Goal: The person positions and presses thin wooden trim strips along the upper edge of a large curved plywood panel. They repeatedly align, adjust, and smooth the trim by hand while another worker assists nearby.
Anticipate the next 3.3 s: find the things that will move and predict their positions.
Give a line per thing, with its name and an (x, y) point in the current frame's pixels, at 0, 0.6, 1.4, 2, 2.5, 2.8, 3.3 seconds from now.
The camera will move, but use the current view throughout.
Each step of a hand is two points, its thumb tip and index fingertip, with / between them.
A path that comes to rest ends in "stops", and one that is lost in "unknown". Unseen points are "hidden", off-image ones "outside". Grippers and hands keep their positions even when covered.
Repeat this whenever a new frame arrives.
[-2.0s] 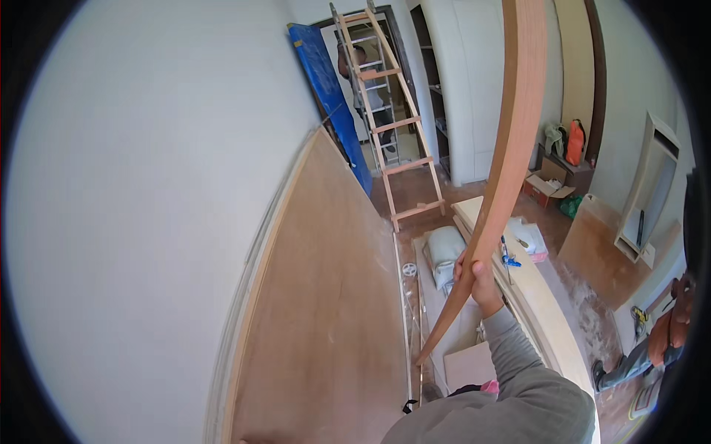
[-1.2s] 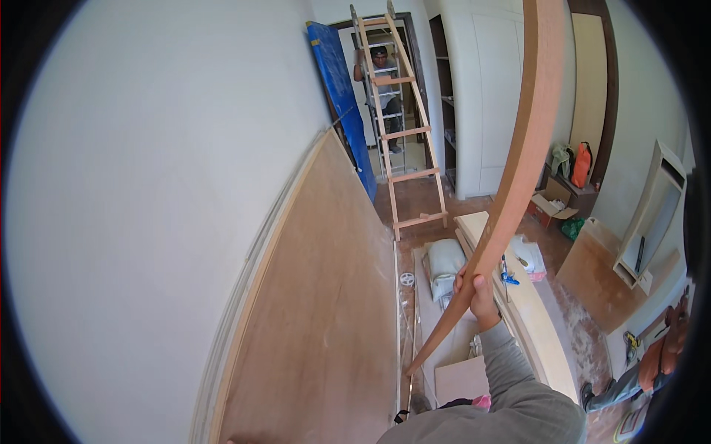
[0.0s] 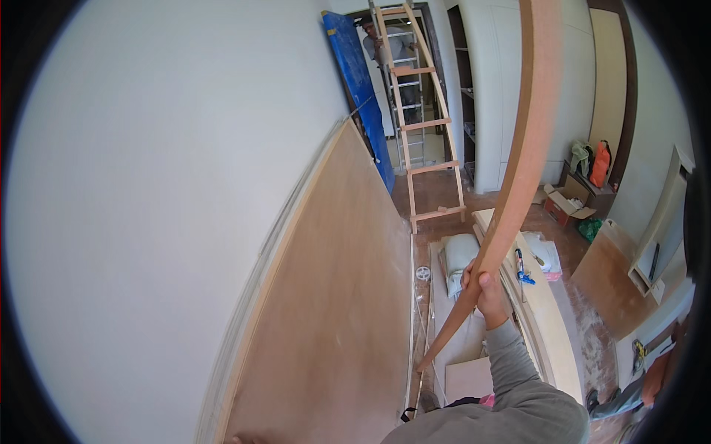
long thin metal trim strip: (257, 277) (257, 277) (208, 439) (239, 359) (227, 359) (211, 345) (202, 302)
left hand: (262, 443)/(237, 437) outside outside outside outside outside outside
right hand: (486, 276)/(467, 269) (484, 265)/(467, 253) (487, 258)/(464, 253) (484, 274)/(466, 266) unknown

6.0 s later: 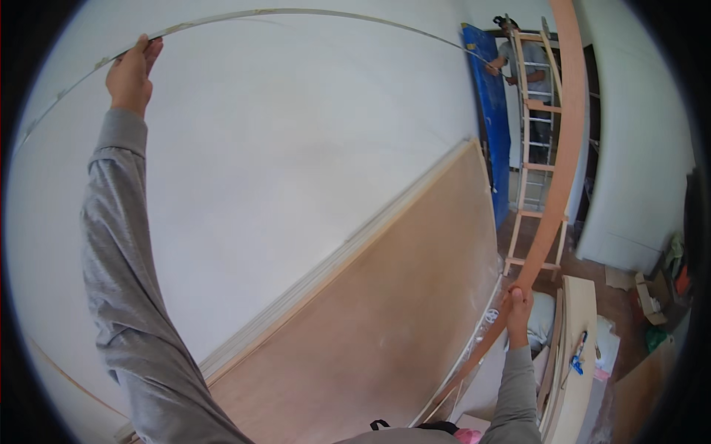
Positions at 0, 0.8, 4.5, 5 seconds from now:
long wooden beam: (543, 242) (531, 233) (511, 245) (511, 244)
long thin metal trim strip: (256, 12) (253, 9) (280, 31) (280, 57)
left hand: (146, 37)/(142, 43) (143, 30)/(136, 39) (124, 77)/(131, 75) (126, 112)/(131, 115)
right hand: (518, 289)/(512, 290) (512, 281)/(503, 282) (483, 305)/(483, 296) (482, 301)/(481, 296)

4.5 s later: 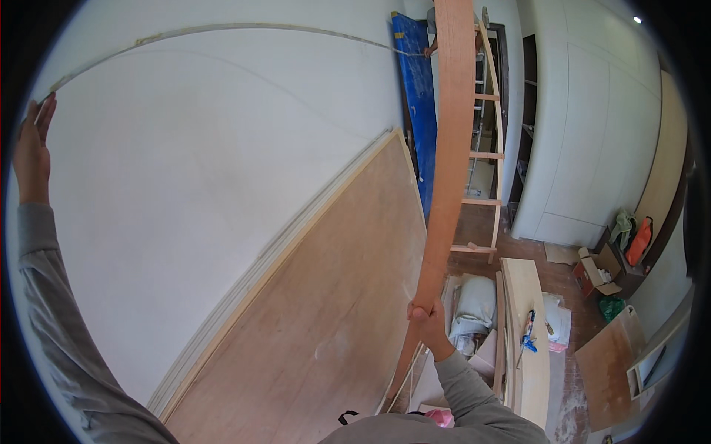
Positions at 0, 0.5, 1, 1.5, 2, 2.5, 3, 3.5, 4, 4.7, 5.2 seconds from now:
long wooden beam: (439, 246) (438, 246) (446, 256) (455, 264) (453, 261) (449, 262) (440, 257) (435, 257) (446, 252) (435, 261) (382, 250)
long thin metal trim strip: (183, 32) (178, 63) (171, 152) (196, 211) (207, 241) (214, 263) (221, 277) (225, 282) (223, 293) (216, 314) (217, 303)
right hand: (415, 313)/(415, 301) (413, 309)/(413, 300) (423, 307)/(420, 302) (433, 308)/(429, 300) (433, 300)/(429, 295) (432, 300)/(426, 293) (424, 297)/(420, 290) (420, 297)/(416, 289) (432, 293)/(425, 286) (429, 295)/(423, 283) (376, 304)/(377, 292)

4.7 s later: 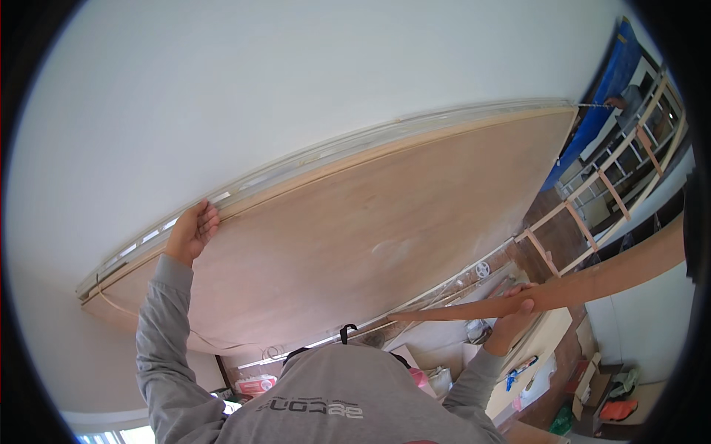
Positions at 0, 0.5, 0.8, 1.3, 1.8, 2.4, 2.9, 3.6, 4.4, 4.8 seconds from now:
long wooden beam: (564, 292) (544, 246) (512, 182) (451, 102) (427, 131) (445, 168) (421, 190) stops
long thin metal trim strip: (317, 162) (325, 152) (307, 164) (303, 156) (296, 171) (312, 174) (304, 169) (269, 190) (260, 195) (258, 196)
left hand: (203, 197)/(209, 206) (207, 198)/(213, 210) (198, 193)/(201, 210) (200, 196)/(190, 190) (198, 204)/(191, 199) (197, 210)/(192, 201) (200, 219)/(200, 209) (206, 218)/(206, 211) stops
right hand: (530, 305)/(528, 284) (490, 275)/(493, 259) (458, 239)/(472, 230) (413, 200)/(429, 195) (403, 209)/(419, 200) (458, 156)/(460, 151) (437, 134)/(424, 121) (433, 133)/(428, 129) (433, 133)/(426, 127) (439, 133)/(432, 130)

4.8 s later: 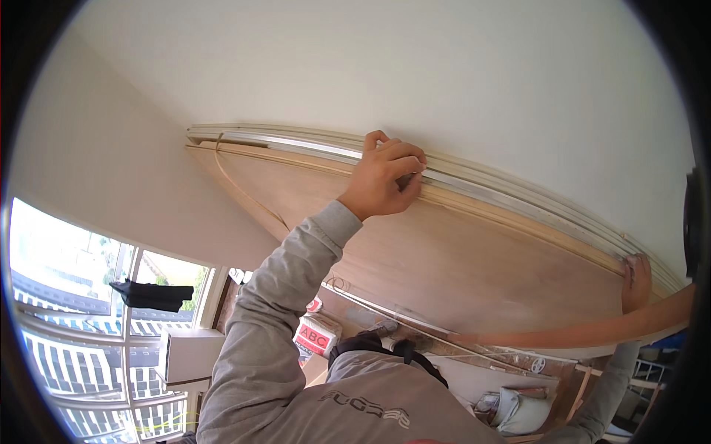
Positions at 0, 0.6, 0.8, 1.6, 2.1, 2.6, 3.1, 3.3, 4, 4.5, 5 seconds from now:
long thin metal trim strip: (472, 191) (469, 186) (470, 190) (467, 187) (380, 166) (391, 169) (381, 165) (374, 164) (375, 163) (387, 167) (394, 174)
left hand: (414, 174)/(416, 174) (410, 176)/(414, 178) (408, 174)/(413, 179) (411, 174)/(419, 181) (319, 158)/(321, 151) (314, 164)/(327, 151) (314, 167)/(329, 152) (319, 171)/(334, 155) (340, 182)/(355, 160) (353, 154)/(351, 153) (361, 154)/(359, 149)
right hand: (633, 268)/(631, 260) (632, 268)/(631, 258) (630, 269)/(629, 258) (449, 191)/(446, 177) (448, 192)/(444, 183) (448, 200)/(443, 179) (388, 185)/(382, 168) (378, 181)/(378, 171) (371, 185)/(372, 175) (377, 162)/(381, 161) (384, 164)/(395, 162)

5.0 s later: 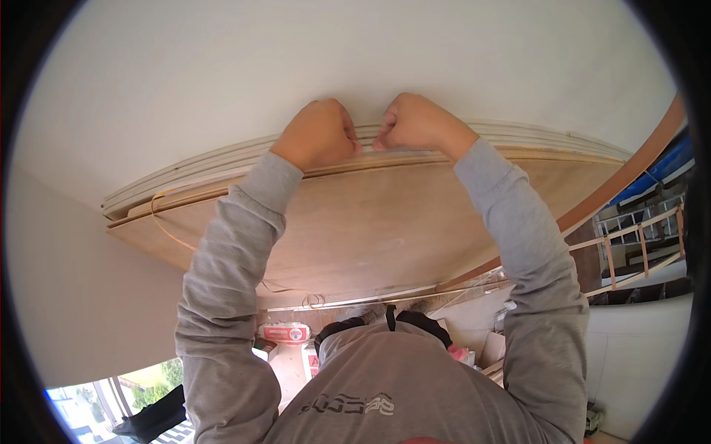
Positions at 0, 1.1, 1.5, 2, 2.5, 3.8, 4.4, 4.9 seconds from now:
long thin metal trim strip: (394, 153) (398, 145) (403, 147) (404, 147) (369, 150) (350, 155) (331, 150) (330, 153)
left hand: (352, 145)/(344, 141) (354, 150)/(341, 143) (363, 149)/(347, 143) (362, 151)/(357, 147) (372, 152)/(370, 153) (283, 160)/(284, 140) (191, 181)/(192, 175) (182, 192)/(183, 184)
right hand: (380, 147)/(389, 142) (382, 146)/(390, 139) (388, 147)/(397, 139) (401, 124)/(403, 133) (396, 149)/(403, 145) (398, 147)/(404, 143) (394, 146)/(403, 144) (387, 155)/(385, 150)

